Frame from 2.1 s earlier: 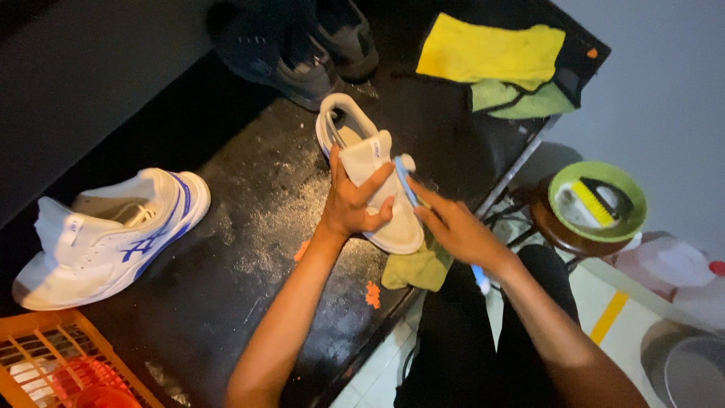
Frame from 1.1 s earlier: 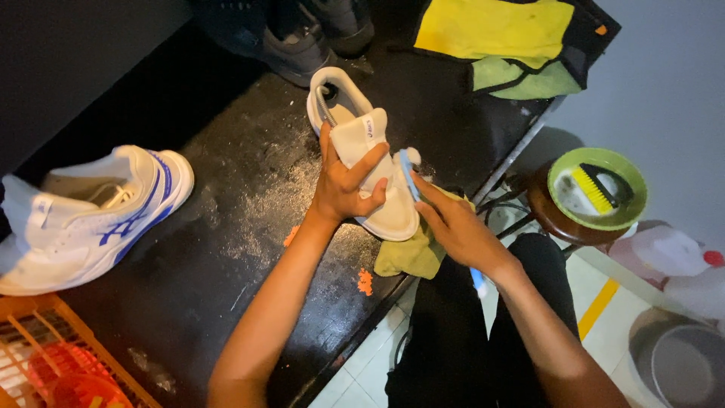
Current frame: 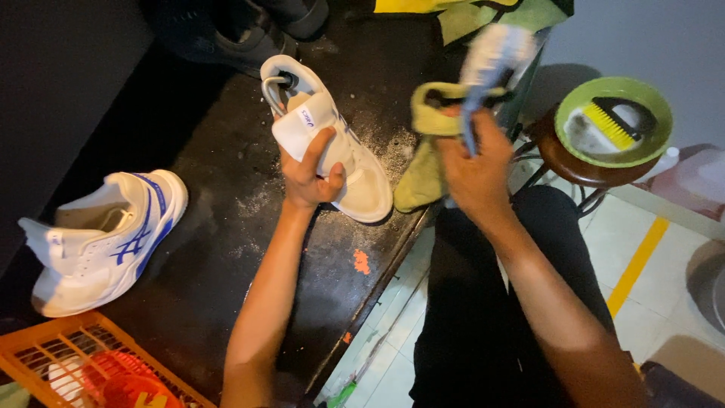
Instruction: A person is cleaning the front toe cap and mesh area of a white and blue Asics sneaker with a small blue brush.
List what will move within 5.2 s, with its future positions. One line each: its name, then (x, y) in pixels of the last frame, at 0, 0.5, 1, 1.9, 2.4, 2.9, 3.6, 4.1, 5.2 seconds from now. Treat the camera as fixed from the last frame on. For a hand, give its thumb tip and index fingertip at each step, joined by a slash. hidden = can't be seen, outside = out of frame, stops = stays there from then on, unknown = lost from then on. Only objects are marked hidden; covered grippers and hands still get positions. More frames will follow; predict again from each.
white and blue Asics sneaker: (328, 142) (328, 141) (339, 141) (343, 135) (330, 139) (330, 140) (331, 136) (328, 142) (343, 160)
small blue brush: (473, 113) (380, 125) (404, 181) (466, 129) (401, 208) (440, 183) (436, 185) (435, 188) (426, 205)
crumpled green cloth: (428, 145) (361, 139) (391, 186) (424, 155) (389, 200) (406, 184) (406, 185) (403, 187) (379, 194)
left hand: (342, 167)/(332, 130) (342, 167)/(339, 136) (345, 164)/(344, 134) (357, 160)/(347, 127) (353, 162)/(344, 136) (342, 133)/(316, 94) (361, 124)/(319, 86) (341, 123)/(337, 108) (365, 133)/(351, 119)
right hand: (444, 137)/(448, 121) (364, 142)/(367, 139) (391, 193)/(395, 190) (435, 140)/(446, 126) (397, 227)/(385, 206) (422, 202)/(417, 177) (415, 195)/(416, 175) (429, 186)/(411, 176) (422, 217)/(426, 183)

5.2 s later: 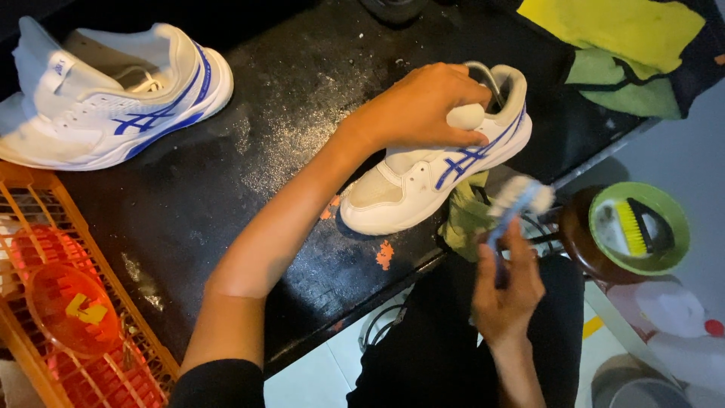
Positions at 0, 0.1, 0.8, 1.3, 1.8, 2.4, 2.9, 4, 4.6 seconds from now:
white and blue Asics sneaker: (439, 156) (440, 155) (437, 154) (441, 167) (447, 158) (449, 164) (451, 163) (453, 162) (469, 161)
small blue brush: (500, 244) (472, 238) (444, 234) (449, 247) (460, 222) (461, 260) (461, 256) (461, 255) (499, 277)
left hand: (482, 142)/(476, 119) (482, 141)/(471, 120) (475, 126)/(450, 110) (484, 138)/(474, 126) (487, 139)/(481, 127) (491, 139)/(478, 126) (496, 139)/(484, 128) (500, 141)/(487, 128) (513, 135)/(491, 122)
right hand: (486, 252)/(514, 223) (462, 257)/(482, 221) (436, 269)/(436, 218) (448, 282)/(440, 228) (450, 245)/(452, 203) (453, 284)/(451, 235) (461, 289)/(455, 230) (457, 283)/(452, 228) (495, 280)/(505, 246)

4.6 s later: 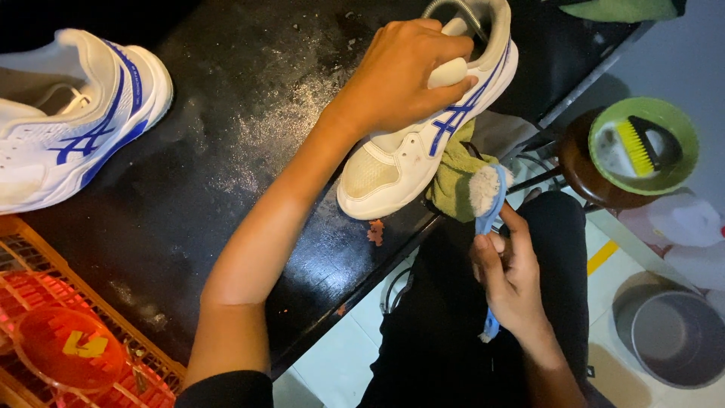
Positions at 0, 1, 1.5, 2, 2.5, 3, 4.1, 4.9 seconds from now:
white and blue Asics sneaker: (431, 122) (436, 121) (433, 122) (427, 126) (430, 127) (424, 126) (411, 134) (408, 133)
small blue brush: (487, 240) (470, 231) (437, 213) (446, 201) (445, 202) (444, 223) (437, 199) (443, 213)
left hand: (474, 83)/(448, 72) (474, 79)/(453, 68) (473, 81)/(451, 70) (466, 81)/(451, 66) (465, 81)/(460, 53) (465, 83)/(448, 69) (454, 98)/(431, 88) (452, 97)/(428, 85)
right hand: (482, 244)/(489, 207) (472, 238)/(471, 195) (409, 214)/(424, 222) (421, 211)/(419, 198) (419, 214)/(418, 174) (435, 232)/(441, 192) (429, 225)/(422, 188) (435, 229)/(433, 191)

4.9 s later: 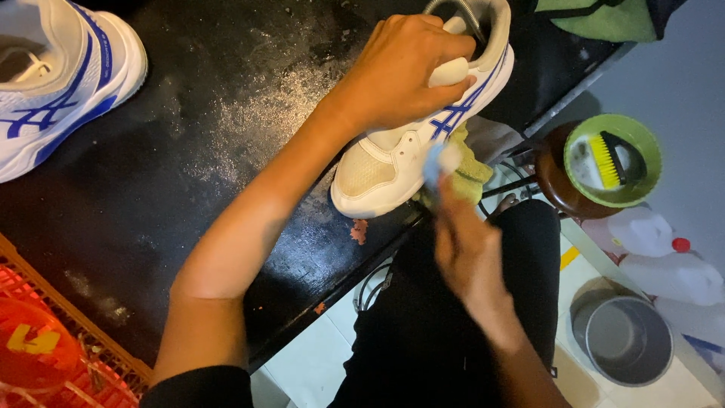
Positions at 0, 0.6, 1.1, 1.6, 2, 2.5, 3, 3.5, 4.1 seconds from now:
small blue brush: (449, 204) (452, 189) (434, 208) (438, 196) (435, 199) (442, 200) (417, 229) (438, 177) (438, 216)
right hand: (439, 220)/(441, 181) (442, 215)/(441, 171) (433, 219)/(431, 180) (430, 212)/(427, 172) (437, 213)/(431, 173) (427, 222)/(430, 181) (417, 237)/(412, 200) (430, 201)/(432, 160) (430, 231)/(431, 188)

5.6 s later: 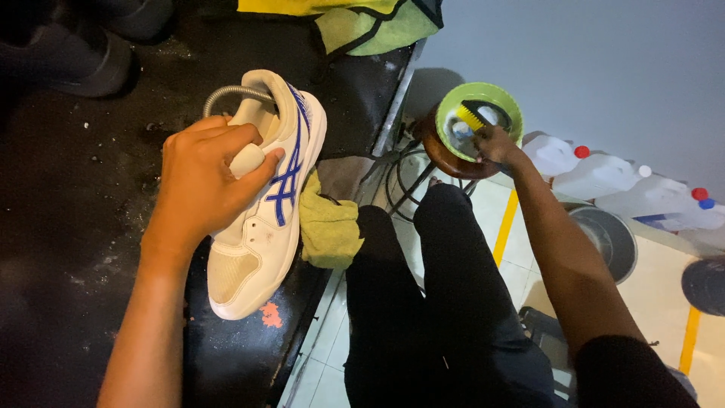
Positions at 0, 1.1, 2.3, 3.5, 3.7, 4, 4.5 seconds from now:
white and blue Asics sneaker: (266, 198) (265, 206) (251, 199) (238, 205) stops
small blue brush: (485, 134) (499, 161) (320, 258) (290, 259) (308, 285) (299, 263) (306, 278)
left hand: (276, 150)/(254, 159) (279, 155)/(255, 166) (269, 157)/(246, 155) (261, 165)/(242, 161) stops
right hand: (469, 142)/(470, 142) (502, 139)/(493, 143) (315, 267)/(314, 235) (289, 262)/(279, 236) (302, 283)/(291, 258) (295, 274)/(286, 245) (300, 282)/(292, 252)

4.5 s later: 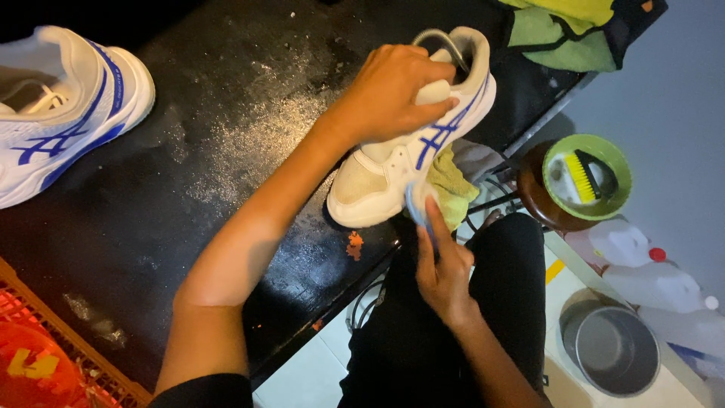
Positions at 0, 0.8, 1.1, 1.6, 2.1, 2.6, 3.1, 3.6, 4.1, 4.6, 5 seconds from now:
white and blue Asics sneaker: (413, 136) (414, 133) (412, 137) (414, 136) (415, 139) (418, 133) (423, 129) (431, 126) (429, 127) (416, 123) (410, 124)
small blue brush: (431, 232) (411, 207) (412, 218) (422, 210) (444, 210) (407, 246) (445, 225) (450, 224) (428, 236) (470, 194) (467, 185)
left hand: (456, 112)/(444, 96) (456, 113)/(445, 99) (456, 114)/(443, 104) (456, 115)/(444, 102) (458, 112)/(441, 101) (456, 99)/(432, 92) (456, 91)/(429, 87) (456, 85)/(428, 90) (449, 83)/(417, 86) (434, 80)/(409, 87) (427, 78)/(402, 86)
right hand: (421, 233)/(431, 203) (405, 210)/(412, 181) (405, 219)/(410, 190) (414, 213)/(424, 181) (431, 213)/(444, 183) (407, 239)/(416, 211) (436, 221)/(446, 191) (440, 217)/(446, 188) (426, 225)/(431, 195) (454, 182)/(459, 148) (453, 173)/(458, 136)

